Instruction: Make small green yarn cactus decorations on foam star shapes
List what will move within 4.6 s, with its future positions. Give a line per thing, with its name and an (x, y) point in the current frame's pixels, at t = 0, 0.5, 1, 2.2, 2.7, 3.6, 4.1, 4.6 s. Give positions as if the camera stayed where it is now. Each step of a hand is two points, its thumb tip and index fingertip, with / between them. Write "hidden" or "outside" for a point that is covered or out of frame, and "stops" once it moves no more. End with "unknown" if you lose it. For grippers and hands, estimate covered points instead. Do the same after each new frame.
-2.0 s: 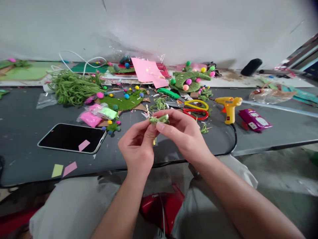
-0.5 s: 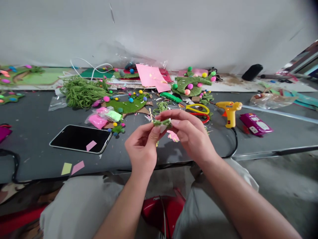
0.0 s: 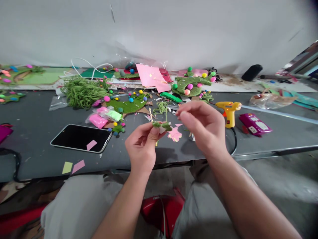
white foam star wrapped in green yarn: (162, 126) (151, 120) (150, 119) (158, 117) (161, 117) (161, 120) stops
left hand: (158, 127)/(159, 125) (150, 123)/(147, 120) (149, 122)/(146, 119) (155, 118)/(153, 115) (159, 120)/(159, 116) (154, 122)/(155, 118) (153, 126)/(157, 122) (154, 127)/(159, 121)
right hand: (181, 114)/(181, 116) (161, 137)/(156, 125) (153, 145)/(146, 124) (172, 106)/(168, 111) (164, 120)/(164, 117) (165, 122)/(163, 120) stops

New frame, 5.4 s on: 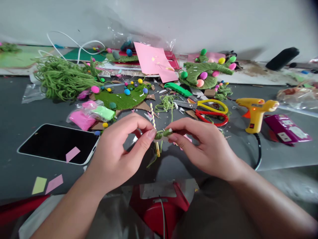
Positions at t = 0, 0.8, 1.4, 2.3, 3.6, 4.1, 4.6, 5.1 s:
white foam star wrapped in green yarn: (163, 134) (163, 132) (164, 131) (167, 130) (178, 144) (185, 153) (185, 155) (175, 135)
left hand: (152, 134)/(154, 136) (147, 130)/(151, 133) (147, 128)/(151, 127) (153, 136)/(157, 132) (159, 144)/(172, 139) unknown
right hand: (172, 135)/(166, 132) (172, 134)/(168, 131) (173, 133)/(168, 132) (173, 132)/(168, 128) (182, 150)/(176, 141) (191, 167)/(183, 145) (192, 163)/(180, 145) (199, 124)/(196, 133)

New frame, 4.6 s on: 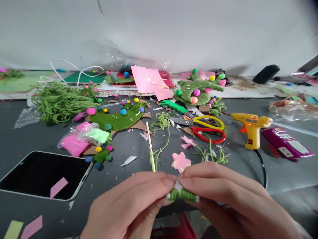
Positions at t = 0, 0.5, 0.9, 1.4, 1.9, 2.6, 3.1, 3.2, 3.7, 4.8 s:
white foam star wrapped in green yarn: (182, 194) (171, 163) (175, 166) (169, 162) (178, 166) (179, 164) (177, 175) (178, 174) (180, 169) (186, 171)
yellow hot glue gun: (252, 125) (252, 125) (252, 125) (252, 125) (252, 125) (252, 125) (252, 125) (252, 125) (252, 125) (259, 120)
left hand: (154, 192)/(172, 189) (159, 168)/(164, 165) (164, 172)/(166, 168) (163, 165)/(162, 159) (182, 179)/(174, 159) (176, 175)/(175, 167) (176, 180)/(179, 174) (177, 181)/(180, 175) (173, 178)/(178, 173) (173, 179)/(187, 170)
right hand: (190, 202)/(175, 187) (196, 149)/(194, 158) (194, 178)/(188, 144) (197, 161)/(192, 158) (189, 181)/(184, 167) (199, 171)/(197, 166) (191, 175)/(179, 171) (193, 174)/(181, 172) (217, 143)/(222, 159) (246, 128)/(249, 128)

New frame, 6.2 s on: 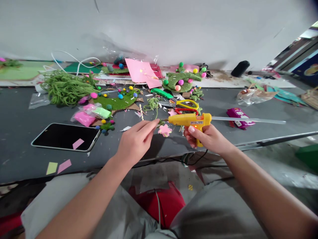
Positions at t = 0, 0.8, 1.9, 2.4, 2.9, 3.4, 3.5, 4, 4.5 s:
white foam star wrapped in green yarn: (161, 123) (161, 122) (159, 121) (154, 119) stops
left hand: (152, 129)/(160, 122) (152, 129)/(160, 122) (154, 128)/(158, 119) (155, 122)/(151, 114) (156, 123)/(152, 115) (156, 123)/(152, 115) (156, 123)/(152, 115) (156, 123)/(151, 117) (156, 123)/(151, 118)
right hand: (187, 129)/(190, 138) (188, 127)/(192, 139) (187, 126)/(190, 138) (193, 124)/(189, 135) stops

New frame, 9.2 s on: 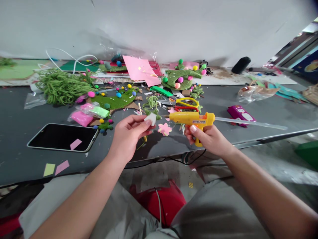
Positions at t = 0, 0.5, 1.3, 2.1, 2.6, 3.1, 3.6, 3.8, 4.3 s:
yellow hot glue gun: (195, 121) (195, 122) (195, 122) (196, 123) (196, 123) (196, 123) (196, 123) (195, 124) (202, 116)
right hand: (189, 126)/(190, 137) (188, 126)/(191, 138) (188, 127)/(192, 141) (189, 127)/(192, 139) (189, 127)/(192, 140) (190, 128)/(192, 140) (190, 128)/(193, 141) (189, 129)/(193, 141) (196, 116)/(192, 127)

